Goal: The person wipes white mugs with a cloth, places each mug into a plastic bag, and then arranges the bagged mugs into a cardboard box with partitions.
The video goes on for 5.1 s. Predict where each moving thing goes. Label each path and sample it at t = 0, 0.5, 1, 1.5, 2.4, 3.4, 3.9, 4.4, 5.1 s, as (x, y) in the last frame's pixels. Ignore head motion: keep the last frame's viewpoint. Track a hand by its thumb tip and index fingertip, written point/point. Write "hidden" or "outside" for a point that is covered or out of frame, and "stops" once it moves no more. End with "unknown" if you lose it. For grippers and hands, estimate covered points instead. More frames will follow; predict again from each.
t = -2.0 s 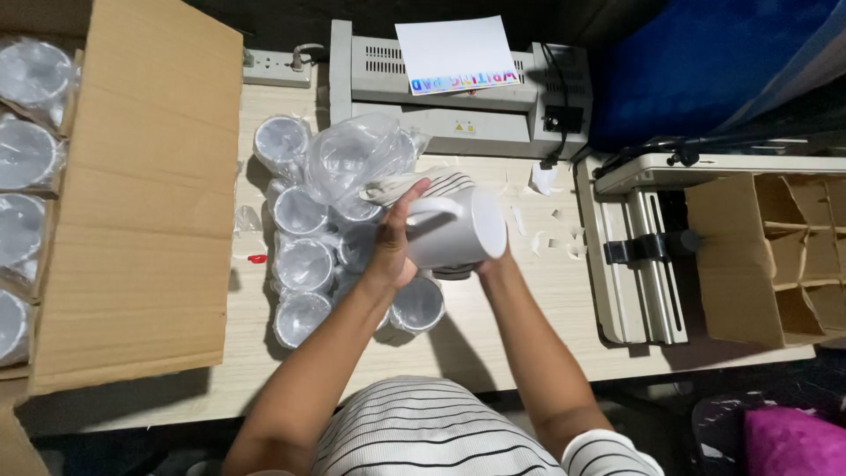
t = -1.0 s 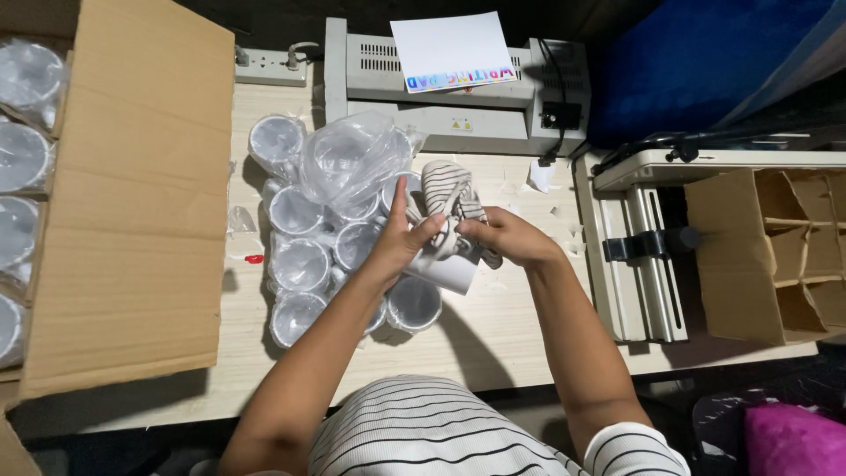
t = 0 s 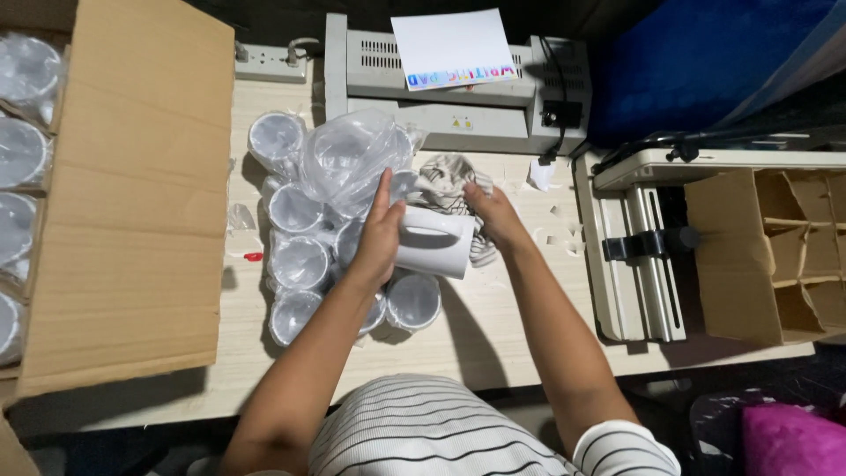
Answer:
white mug: (435, 242) (401, 198) (417, 215) (428, 184) (439, 223) (417, 218) (425, 217) (418, 239) (427, 199)
striped cloth: (453, 189) (471, 183) (475, 178) (480, 197) (488, 208) (474, 228) (449, 272) (451, 272) (473, 200)
left hand: (401, 203)/(388, 170) (359, 182)/(340, 155) (382, 201)/(370, 179) (380, 193)/(383, 172) (407, 223)/(415, 221) (398, 224)/(380, 183) (380, 258)/(367, 181) (382, 211)/(419, 210) (378, 206)/(410, 197)
right hand: (467, 186)/(450, 192) (467, 204)/(458, 214) (459, 189)/(469, 181) (436, 218)/(455, 197) (506, 179)/(489, 180) (408, 263)/(401, 231) (458, 222)/(431, 204) (463, 188)/(434, 205) (460, 197)/(455, 190)

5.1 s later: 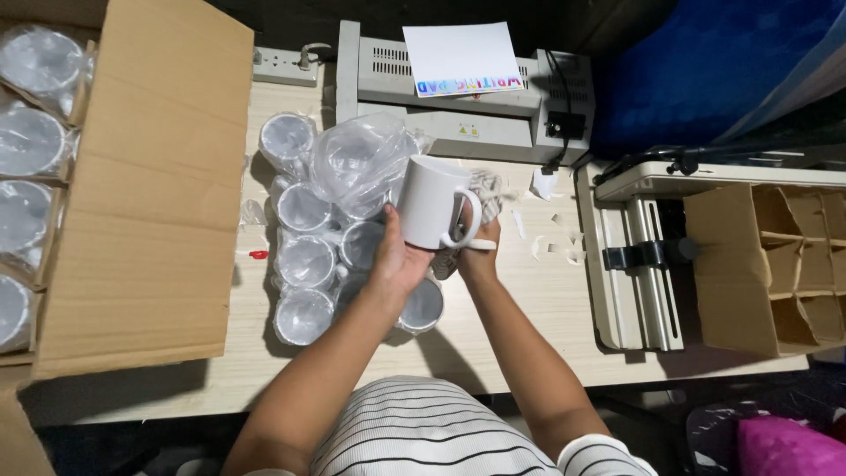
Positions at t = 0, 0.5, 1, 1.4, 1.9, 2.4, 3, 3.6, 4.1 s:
white mug: (434, 202) (433, 204) (436, 198) (408, 171) (389, 208) (396, 230) (393, 233) (398, 243) (456, 212)
striped cloth: (481, 205) (487, 213) (480, 221) (482, 223) (471, 260) (472, 277) (452, 281) stops
clear plastic bag: (362, 161) (362, 161) (362, 161) (362, 161) (362, 161) (362, 161) (359, 159) (362, 166) (378, 200)
left hand: (386, 208)/(417, 200) (388, 213)/(417, 202) (386, 203)/(414, 195) (346, 165)/(386, 159) (411, 241)/(401, 237) (404, 257)/(406, 258) (351, 176)/(345, 156) (331, 194)/(346, 163) (363, 202)/(366, 183)
right hand: (468, 202)/(463, 194) (452, 245)/(447, 230) (448, 240)/(452, 219) (477, 245)/(474, 232) (463, 258)/(466, 252) (454, 263)/(471, 281) (380, 270)/(352, 289) (382, 263)/(359, 269) (459, 254)/(451, 243)

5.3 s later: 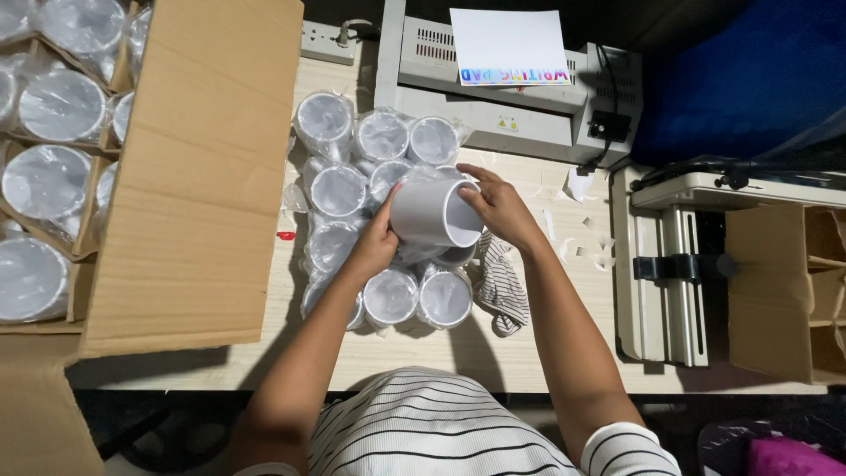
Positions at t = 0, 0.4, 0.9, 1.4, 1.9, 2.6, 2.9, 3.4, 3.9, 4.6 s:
white mug: (436, 213) (437, 209) (426, 199) (433, 197) (434, 198) (434, 198) (421, 200) stops
clear plastic bag: (420, 218) (418, 224) (425, 226) (438, 224) (462, 214) (440, 207) (408, 210) (402, 212) (405, 213) (423, 211)
left hand: (392, 236)/(399, 183) (390, 232)/(401, 183) (410, 210)/(399, 177) (443, 231)/(411, 165) (448, 230)/(418, 165) (443, 230)/(419, 162) (384, 196)/(370, 188) (388, 199)/(388, 199) (385, 197)/(385, 177) (412, 182)/(429, 171)
right hand: (462, 188)/(458, 194) (456, 186)/(471, 206) (435, 177)/(456, 197) (478, 184)/(486, 178) (490, 192)/(488, 201) (445, 177)/(449, 166) (410, 217)/(432, 154) (404, 230)/(424, 164) (405, 229)/(421, 166) (421, 226)/(423, 169)

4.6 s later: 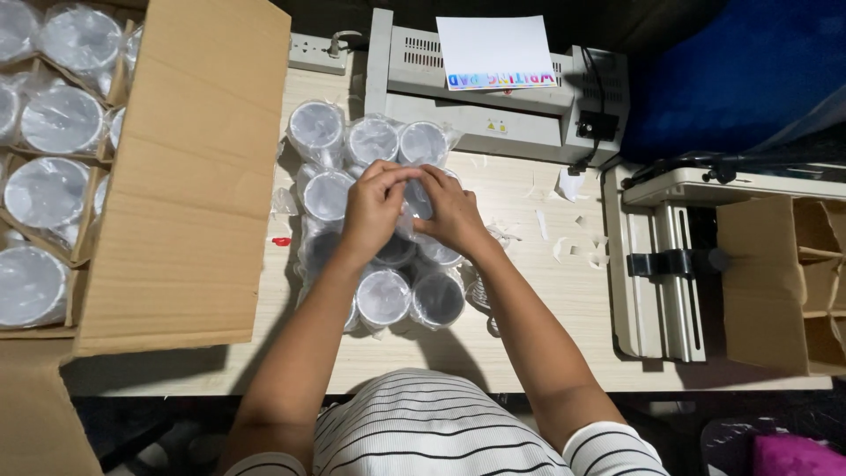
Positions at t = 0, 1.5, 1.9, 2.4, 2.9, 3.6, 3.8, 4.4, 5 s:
clear plastic bag: (412, 209) (430, 207) (440, 209) (439, 206) (436, 205) (431, 205) (438, 204) (425, 206) (427, 209)
left hand: (404, 183)/(420, 173) (438, 240)/(419, 230) (442, 233)/(420, 227) (442, 232)/(419, 226) (442, 234)/(419, 226) (432, 238)/(422, 228) (440, 236)/(423, 230) (429, 228)/(417, 208) (428, 226)/(418, 235)
right hand: (415, 228)/(416, 172) (435, 191)/(435, 185) (464, 230)/(466, 181) (453, 240)/(451, 205) (458, 219)/(457, 209) (445, 203)/(441, 186) (453, 211)/(467, 157) (431, 212)/(436, 215) (458, 197)/(452, 188)

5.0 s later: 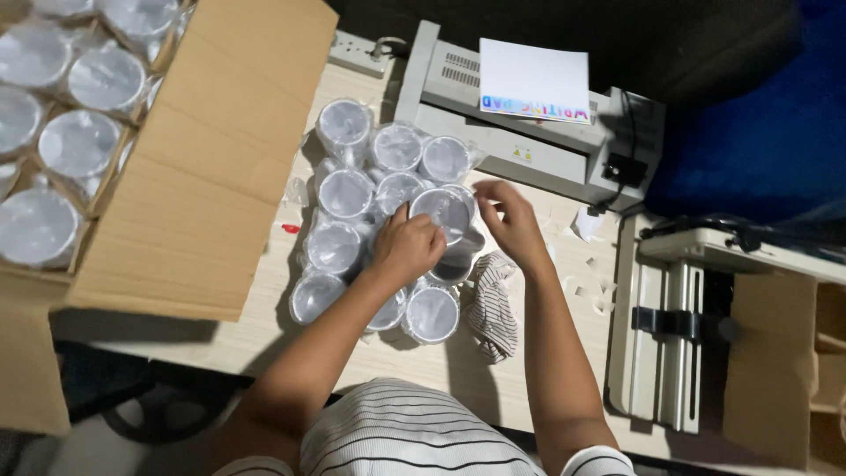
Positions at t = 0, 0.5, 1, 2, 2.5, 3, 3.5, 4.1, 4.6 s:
white mug: (439, 216) (439, 211) (445, 211) (23, 129) (39, 160) (54, 199) (60, 206) (56, 213) (95, 235)
clear plastic bag: (442, 217) (439, 213) (445, 211) (21, 123) (39, 152) (56, 195) (61, 201) (58, 210) (96, 232)
left hand: (440, 234)/(428, 241) (425, 222)/(418, 178) (448, 208)/(422, 176) outside outside (26, 175)/(30, 182) (32, 185)/(13, 205) (20, 193)/(14, 210) (58, 219)/(61, 230)
right hand: (474, 211)/(470, 201) (453, 203)/(456, 196) (462, 204)/(461, 199) (25, 60)/(32, 69) (48, 109)/(68, 114) (48, 159)/(31, 152) (66, 167)/(48, 162) (65, 175)/(69, 171) (82, 196)/(98, 191)

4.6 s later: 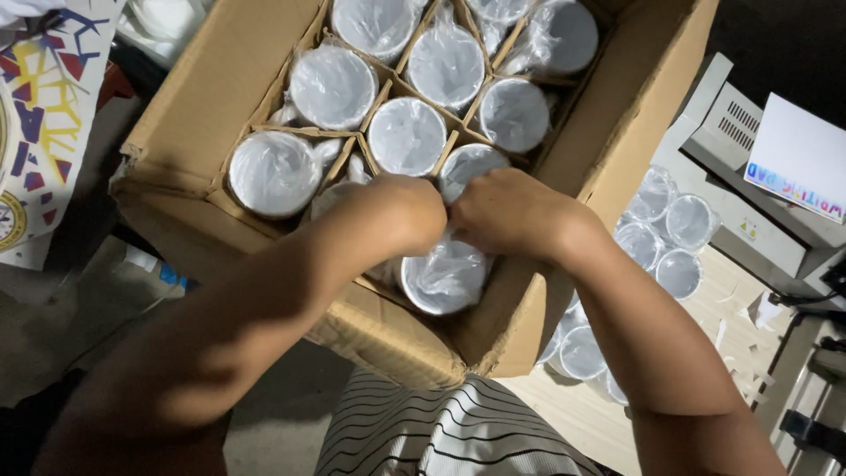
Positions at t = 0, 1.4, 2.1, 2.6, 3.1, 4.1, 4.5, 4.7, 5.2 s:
white mug: (442, 274) (426, 280) (421, 269) hidden hidden hidden hidden hidden hidden
striped cloth: (656, 388) (656, 388) (656, 388) (656, 388) (656, 388) (675, 399) (689, 437) (687, 446) (687, 446)
clear plastic bag: (443, 271) (434, 274) (423, 267) hidden hidden hidden hidden hidden hidden
left hand: (395, 232)/(385, 238) (438, 280)/(413, 263) (437, 252)/(424, 238) (564, 417)/(584, 388) (621, 418)/(635, 394) (631, 407)/(644, 382) (627, 386)/(634, 364) (792, 471)/(814, 456) outside
right hand: (457, 239)/(466, 233) (465, 209)/(473, 212) (489, 137)/(495, 124) (588, 317)/(612, 296) (612, 397)/(633, 374) (651, 407)/(678, 395) (697, 435)/(727, 425) outside outside

